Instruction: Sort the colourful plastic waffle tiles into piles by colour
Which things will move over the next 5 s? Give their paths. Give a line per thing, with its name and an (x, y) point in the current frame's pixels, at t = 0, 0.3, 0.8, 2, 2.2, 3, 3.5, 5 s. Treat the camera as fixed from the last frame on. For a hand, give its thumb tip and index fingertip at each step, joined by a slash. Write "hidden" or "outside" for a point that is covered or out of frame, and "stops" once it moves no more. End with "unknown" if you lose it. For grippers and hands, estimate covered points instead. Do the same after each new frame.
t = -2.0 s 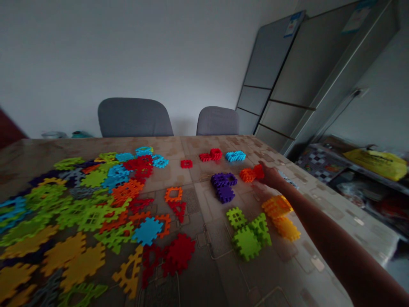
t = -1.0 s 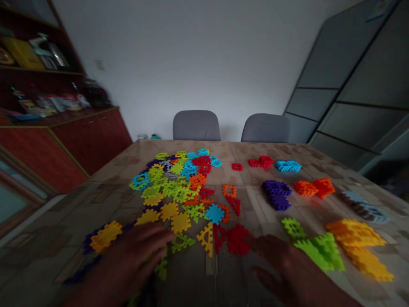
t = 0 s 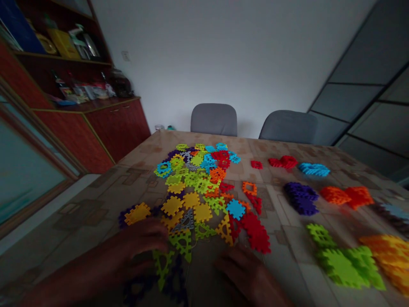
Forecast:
green triangular waffle tile: (204, 231) (204, 231) (209, 245) (225, 270) (227, 272) (226, 265) (225, 264) (232, 268)
green triangular waffle tile: (182, 245) (182, 245) hidden (188, 255) (188, 249) (189, 253) (191, 267) (180, 282)
green triangular waffle tile: (163, 266) (163, 266) (163, 266) (163, 266) (163, 266) (163, 266) (163, 266) (182, 293)
right hand: (225, 275)/(212, 269) (214, 285)/(204, 242) (212, 269)/(211, 254) (233, 295)/(223, 261) (236, 290)/(224, 263) (235, 281)/(221, 255) (239, 281)/(222, 252) (240, 285)/(228, 260)

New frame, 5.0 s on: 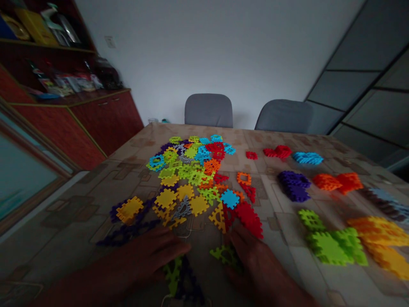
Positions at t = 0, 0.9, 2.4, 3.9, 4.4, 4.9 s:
green triangular waffle tile: (226, 255) (245, 229) (218, 253) (216, 257) (221, 260) (222, 258)
green triangular waffle tile: (173, 271) (221, 254) hidden hidden hidden hidden
green triangular waffle tile: (173, 281) (225, 262) hidden hidden hidden hidden
left hand: (167, 271)/(190, 249) (214, 278)/(229, 232) (206, 199)/(217, 186) (197, 222)/(209, 213) (200, 193)/(215, 191) (199, 196)/(209, 192)
right hand: (233, 269)/(222, 247) (252, 238)/(250, 231) (228, 282)/(219, 232) (226, 277)/(212, 244) (227, 299)/(213, 242) (229, 298)/(219, 230)

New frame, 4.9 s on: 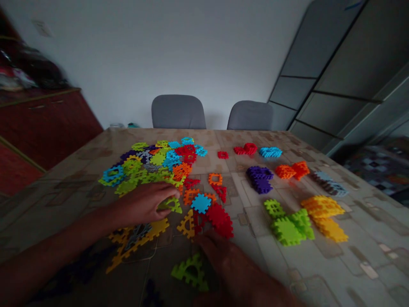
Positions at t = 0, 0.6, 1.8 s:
green triangular waffle tile: (171, 205) (197, 278) (191, 274)
left hand: (166, 207)/(177, 200) (184, 273)/(201, 265) (175, 282)/(182, 260)
right hand: outside/(188, 240) (219, 259)/(209, 241) (200, 299)/(188, 266)

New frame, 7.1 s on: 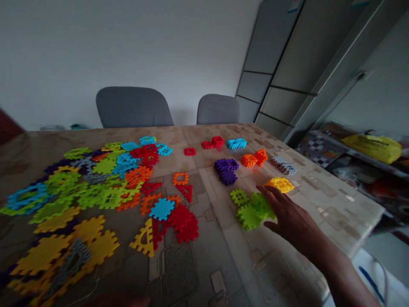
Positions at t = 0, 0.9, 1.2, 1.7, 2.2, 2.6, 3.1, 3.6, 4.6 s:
right hand: (269, 217)/(258, 188) (274, 220)/(266, 191) (272, 217)/(265, 188) (273, 217)/(265, 189) (271, 219)/(265, 191) (271, 219)/(268, 194) (266, 220)/(265, 188) (264, 218)/(259, 190) (266, 214)/(266, 191)

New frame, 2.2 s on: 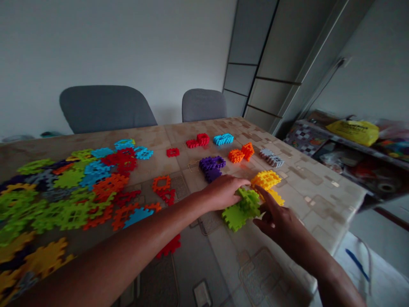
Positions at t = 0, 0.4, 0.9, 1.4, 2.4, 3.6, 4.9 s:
stack of green triangular tiles: (250, 200) (249, 201) (249, 202) (249, 203) (250, 202) (260, 192) (208, 289)
left hand: (237, 197)/(250, 185) (237, 192)/(245, 187) (228, 193)/(240, 182) (229, 199)/(241, 184) (230, 197)/(244, 183) (242, 189)/(254, 176) unknown
right hand: (257, 217)/(251, 187) (257, 217)/(254, 190) (254, 218)/(250, 184) (251, 215)/(245, 187) (253, 211)/(252, 187) (262, 201)/(255, 181) (228, 298)/(200, 252)

